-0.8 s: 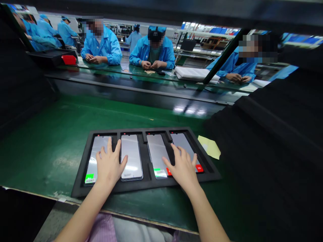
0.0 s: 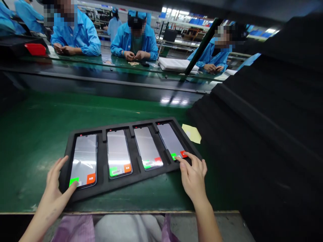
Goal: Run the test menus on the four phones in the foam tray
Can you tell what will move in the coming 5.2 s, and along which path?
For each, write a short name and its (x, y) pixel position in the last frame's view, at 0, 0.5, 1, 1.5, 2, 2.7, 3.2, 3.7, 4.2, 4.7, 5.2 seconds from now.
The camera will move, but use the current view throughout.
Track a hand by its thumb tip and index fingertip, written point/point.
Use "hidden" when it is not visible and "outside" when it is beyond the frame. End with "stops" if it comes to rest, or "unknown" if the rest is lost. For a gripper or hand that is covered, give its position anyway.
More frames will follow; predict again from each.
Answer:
left hand: (75, 176)/(65, 157) (72, 175)/(62, 157) (66, 175)/(61, 155) (70, 173)/(65, 152) (71, 172)/(65, 152) stops
right hand: (181, 165)/(174, 159) (140, 177)/(136, 166) (118, 180)/(114, 171) (125, 175)/(120, 166) (128, 171)/(123, 165) (109, 142)/(109, 137) (109, 173)/(108, 164) (114, 182)/(110, 175) (131, 177)/(125, 172) (133, 167)/(128, 165) (131, 151)/(127, 151)

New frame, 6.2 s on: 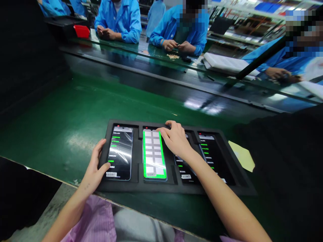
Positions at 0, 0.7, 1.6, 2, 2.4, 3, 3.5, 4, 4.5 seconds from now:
right hand: (162, 129)/(157, 133) (151, 136)/(144, 137) (167, 141)/(162, 138) (154, 148)/(148, 144) (166, 151)/(160, 146) (167, 151)/(163, 147) (149, 145)/(147, 138) (160, 160)/(155, 151) (168, 160)/(164, 153)

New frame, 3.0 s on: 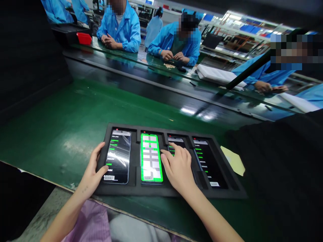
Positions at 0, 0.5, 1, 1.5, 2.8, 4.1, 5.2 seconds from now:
right hand: (164, 154)/(160, 151) (147, 149)/(144, 142) (157, 163)/(152, 155) (165, 164)/(161, 157) (161, 178)/(155, 168) (158, 179)/(151, 171) (158, 151)/(151, 149)

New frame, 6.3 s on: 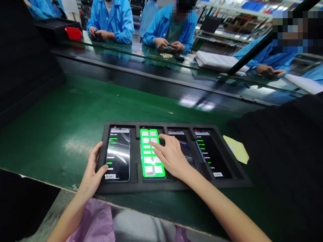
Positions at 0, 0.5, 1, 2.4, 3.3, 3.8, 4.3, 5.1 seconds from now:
left hand: (106, 162)/(101, 143) (107, 162)/(101, 144) (106, 162)/(103, 144) (111, 165)/(104, 140) (109, 158)/(103, 138) (107, 156)/(101, 140) (108, 163)/(99, 145) (113, 167)/(103, 146)
right hand: (156, 148)/(150, 143) (165, 185)/(155, 178) (175, 169)/(164, 165) (162, 168)/(154, 170) (245, 176)/(224, 170) (242, 176)/(223, 167) (243, 184)/(222, 175) (233, 182)/(216, 174)

